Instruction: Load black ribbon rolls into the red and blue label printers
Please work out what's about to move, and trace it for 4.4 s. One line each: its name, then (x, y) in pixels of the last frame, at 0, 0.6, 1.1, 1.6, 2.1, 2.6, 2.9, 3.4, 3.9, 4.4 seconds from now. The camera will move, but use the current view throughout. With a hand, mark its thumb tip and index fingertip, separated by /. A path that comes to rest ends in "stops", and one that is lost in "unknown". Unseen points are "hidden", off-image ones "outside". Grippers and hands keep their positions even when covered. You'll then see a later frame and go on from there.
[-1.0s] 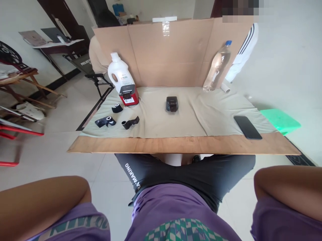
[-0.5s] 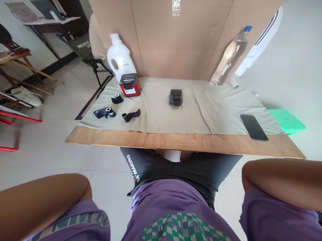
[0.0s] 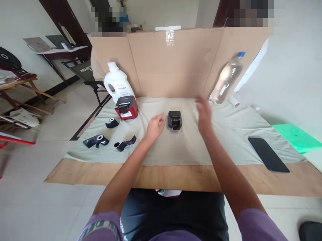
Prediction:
black ribbon roll with white core: hidden hidden hidden hidden hidden (179, 121) (178, 114) (120, 121) (126, 130) (126, 130)
left hand: (163, 122)/(164, 115) (166, 126)/(169, 119) (169, 130)/(172, 124) (167, 127)/(171, 123) (174, 126)/(172, 122) stops

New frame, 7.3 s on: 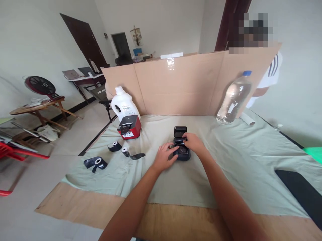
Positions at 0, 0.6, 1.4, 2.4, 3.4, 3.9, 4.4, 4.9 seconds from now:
dark blue label printer: (181, 147) (181, 146) (181, 150) (221, 128) (228, 131) stops
red and black label printer: (130, 127) (130, 127) (130, 127) (130, 127) (130, 127) (129, 126) (171, 123) (175, 146)
left hand: (176, 155)/(179, 146) (179, 158)/(181, 148) (178, 158)/(178, 152) (220, 141)/(220, 128) (114, 120)/(109, 117) (119, 128)/(122, 126) (160, 127)/(160, 121) (165, 153)/(165, 143)
right hand: (185, 141)/(182, 138) (183, 135)/(186, 127) (183, 144)/(181, 137) (229, 122)/(224, 121) (174, 138)/(173, 130) (128, 135)/(137, 119) (166, 136)/(184, 118) (174, 158)/(189, 138)

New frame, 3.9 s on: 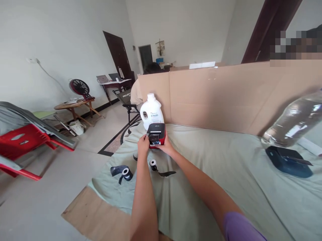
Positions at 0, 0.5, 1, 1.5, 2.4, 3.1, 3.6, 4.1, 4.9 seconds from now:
red and black label printer: (156, 135) (214, 141) (220, 172) (219, 173) (220, 172) (220, 172) (220, 175) (219, 173) (218, 170)
black ribbon roll with long tail: hidden hidden hidden hidden hidden (217, 165) (219, 158) (152, 134) (154, 144)
left hand: (147, 136)/(150, 134) (204, 147)/(202, 137) (209, 181)/(206, 166) (203, 174)/(206, 169) stops
right hand: (155, 145)/(165, 129) (209, 157)/(231, 138) (220, 190)/(240, 165) (222, 191)/(235, 168) (222, 190)/(239, 166) (227, 165)/(218, 161) (218, 163)/(217, 158) (155, 138)/(155, 133) (146, 154)/(137, 153)

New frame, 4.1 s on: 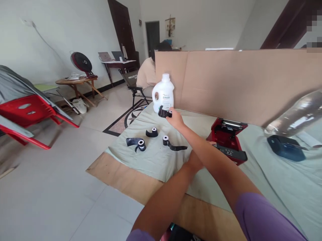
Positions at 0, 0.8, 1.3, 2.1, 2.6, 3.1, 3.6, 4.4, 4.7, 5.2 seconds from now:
black ribbon roll with white core: (166, 141) (166, 141) (166, 141) (166, 137) (214, 130) (236, 128) (233, 138) (229, 144) (238, 148) hidden
black ribbon roll with long tail: (167, 113) (165, 124) stops
right hand: (168, 118)/(168, 113) (158, 132)/(150, 130) (157, 134)/(154, 125) (167, 137)/(170, 134) (226, 130)/(225, 130) (238, 129)/(238, 126) (235, 141)/(234, 140) (227, 141)/(225, 141) (249, 125)/(247, 126) (244, 144)/(241, 140)

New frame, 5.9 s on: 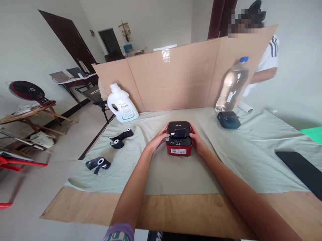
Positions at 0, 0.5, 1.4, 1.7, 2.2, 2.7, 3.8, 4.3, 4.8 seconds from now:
red and black label printer: (179, 139) (179, 138) (176, 137) (176, 138) (176, 137) (176, 137) (125, 123) (127, 122) (128, 122)
black ribbon roll with long tail: (128, 133) (128, 133) (128, 133) (129, 132) (125, 153) (128, 159) stops
left hand: (169, 135)/(169, 123) (169, 135)/(166, 124) (154, 137)/(156, 132) (130, 132)/(130, 126) (126, 152)/(127, 146) (163, 139)/(162, 133) (117, 124)/(118, 123) (122, 124)/(119, 117) (124, 111)/(126, 109)
right hand: (189, 133)/(187, 123) (189, 133)/(187, 123) (176, 149)/(185, 131) (177, 149)/(186, 131) (178, 149)/(185, 131) (179, 149)/(189, 130) unknown

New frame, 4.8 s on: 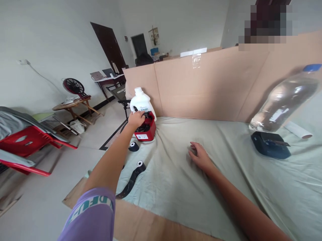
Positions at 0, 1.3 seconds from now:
left hand: (144, 117)/(146, 114) (241, 161)/(235, 149)
right hand: (190, 152)/(189, 143) (262, 143)/(297, 140)

